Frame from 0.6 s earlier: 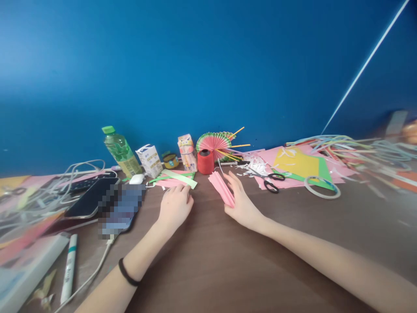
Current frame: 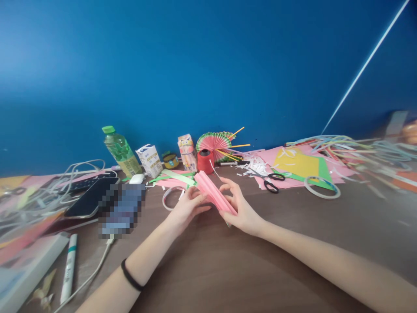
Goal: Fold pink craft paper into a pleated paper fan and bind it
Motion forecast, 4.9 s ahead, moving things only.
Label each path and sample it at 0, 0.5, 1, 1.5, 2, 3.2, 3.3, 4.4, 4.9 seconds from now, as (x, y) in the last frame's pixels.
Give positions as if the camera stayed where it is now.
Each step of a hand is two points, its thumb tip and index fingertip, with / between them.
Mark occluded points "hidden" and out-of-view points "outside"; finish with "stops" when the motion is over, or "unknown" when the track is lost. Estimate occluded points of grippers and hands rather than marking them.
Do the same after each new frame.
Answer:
pink pleated paper with green edges: (215, 194) (210, 197) (208, 199) (207, 203) (217, 228) (222, 225) stops
short white strip of tape: (214, 169) (213, 170) (211, 175) (205, 183) (214, 210) hidden hidden hidden hidden
left hand: (209, 194)/(205, 187) (203, 190)/(202, 185) (196, 186)/(201, 187) (199, 189)/(204, 189) (219, 200)/(222, 205) (230, 217)/(231, 206) (231, 222)/(233, 207) stops
right hand: (222, 213)/(221, 180) (222, 205)/(219, 180) (220, 206)/(218, 184) (218, 213)/(216, 191) (223, 199)/(222, 202) (226, 203)/(233, 191) stops

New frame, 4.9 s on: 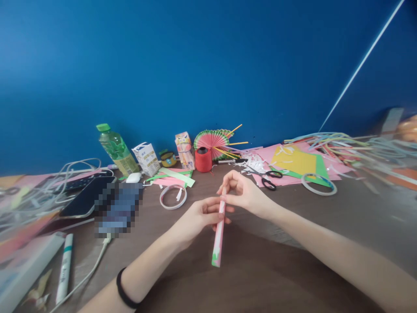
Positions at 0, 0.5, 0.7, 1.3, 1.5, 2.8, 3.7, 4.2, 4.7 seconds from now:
left hand: (229, 217)/(232, 202) (228, 216)/(232, 202) (224, 216)/(231, 202) (227, 221)/(228, 207) (227, 221)/(228, 206) (229, 207)/(230, 199) (230, 208)/(227, 209) (226, 204)/(223, 208) (227, 206)/(222, 211)
right hand: (222, 198)/(226, 188) (222, 198)/(226, 188) (222, 198)/(226, 189) (221, 201)/(224, 192) (221, 200)/(225, 191) (225, 190)/(225, 189) (224, 196)/(221, 194) (223, 194)/(218, 196) (221, 191)/(218, 185)

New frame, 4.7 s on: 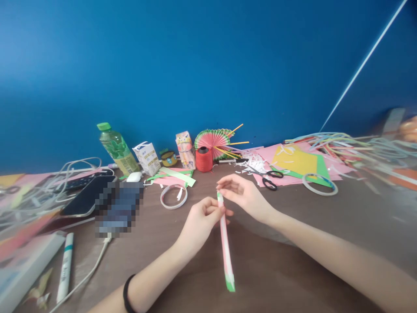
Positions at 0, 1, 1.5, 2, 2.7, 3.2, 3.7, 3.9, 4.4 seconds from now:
pink pleated paper with green edges: (223, 228) (224, 228) (215, 211) (215, 214) (216, 223) (217, 223) (216, 224) (216, 223) (218, 216)
left hand: (229, 206)/(224, 211) (231, 206)/(230, 209) (225, 204)/(226, 210) (226, 206)/(223, 213) (228, 212)/(226, 219) stops
right hand: (223, 191)/(219, 185) (222, 193)/(230, 198) (228, 180)/(229, 177) (221, 198)/(219, 205) (223, 206)/(220, 214) (224, 208)/(223, 217) (225, 206)/(220, 213) (225, 207)/(220, 214) (230, 184)/(227, 187)

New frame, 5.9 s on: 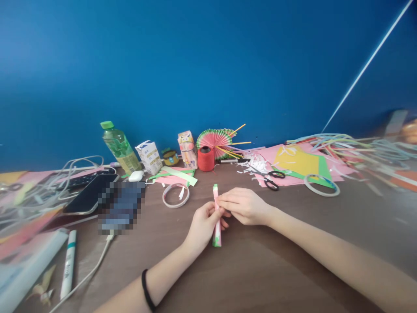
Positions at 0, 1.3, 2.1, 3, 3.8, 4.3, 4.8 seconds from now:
pink pleated paper with green edges: (217, 215) (218, 213) (221, 207) (220, 208) (222, 203) stops
left hand: (227, 206)/(225, 210) (216, 217)/(214, 218) (210, 202)/(213, 207) (217, 206)/(217, 209) (216, 202)/(222, 207) (219, 205)/(227, 211) (219, 208)/(225, 212)
right hand: (228, 209)/(217, 206) (220, 217)/(220, 218) (221, 208)/(223, 211) (223, 209)/(224, 214) (224, 206)/(223, 209) (227, 207)/(224, 212) (227, 208)/(226, 214)

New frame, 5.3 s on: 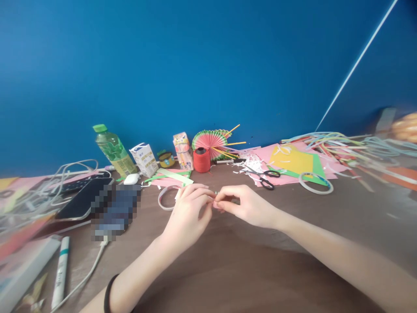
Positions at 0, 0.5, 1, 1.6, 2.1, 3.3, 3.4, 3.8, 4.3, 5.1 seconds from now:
pink pleated paper with green edges: (216, 203) (225, 184) (225, 186) (211, 210) (200, 231) (190, 211) (190, 210) (189, 205) (182, 192) (163, 178)
pink pleated paper with green edges: (168, 181) (168, 181) (168, 181) (168, 181) (168, 181) (158, 179) (157, 168) (161, 144) (207, 167) (209, 180)
left hand: (209, 203)/(216, 208) (162, 181)/(166, 185) (149, 185)/(152, 185) (204, 210)/(206, 210) (215, 224)/(213, 234) (194, 196)/(196, 199) (193, 195)/(194, 199) (192, 195)/(193, 197) (181, 183)/(184, 182) (160, 171)/(164, 167)
right hand: (217, 206)/(218, 212) (229, 186)/(229, 190) (229, 189)/(229, 193) (224, 208)/(221, 212) (214, 221)/(209, 225) (169, 166)/(168, 166) (166, 161)/(165, 161) (180, 144)/(176, 138) (218, 168)/(218, 167) (219, 179)/(219, 179)

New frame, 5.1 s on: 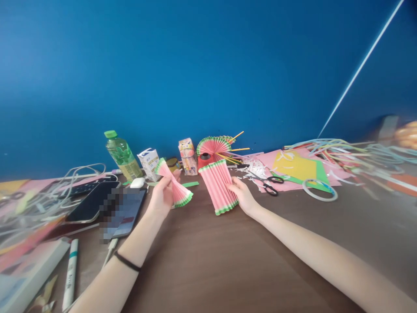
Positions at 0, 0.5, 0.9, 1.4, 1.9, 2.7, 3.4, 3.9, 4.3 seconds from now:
pink pleated paper with green edges: (174, 183) (170, 187) (173, 187) (192, 193) (197, 196) stops
left hand: (172, 176)/(176, 173) (175, 180)/(174, 180) (178, 180)/(177, 181) (197, 186)/(195, 187) (203, 191)/(204, 189) (206, 192)/(207, 189) (205, 190)/(204, 188) (207, 191)/(205, 190) (208, 192)/(206, 190)
right hand: (227, 185)/(226, 185) (228, 185)/(228, 185) (227, 185)/(226, 183) (227, 186)/(221, 178) (222, 194)/(217, 181) (221, 192)/(220, 187) (220, 192)/(222, 187) (219, 194)/(219, 187) (219, 195)/(220, 190)

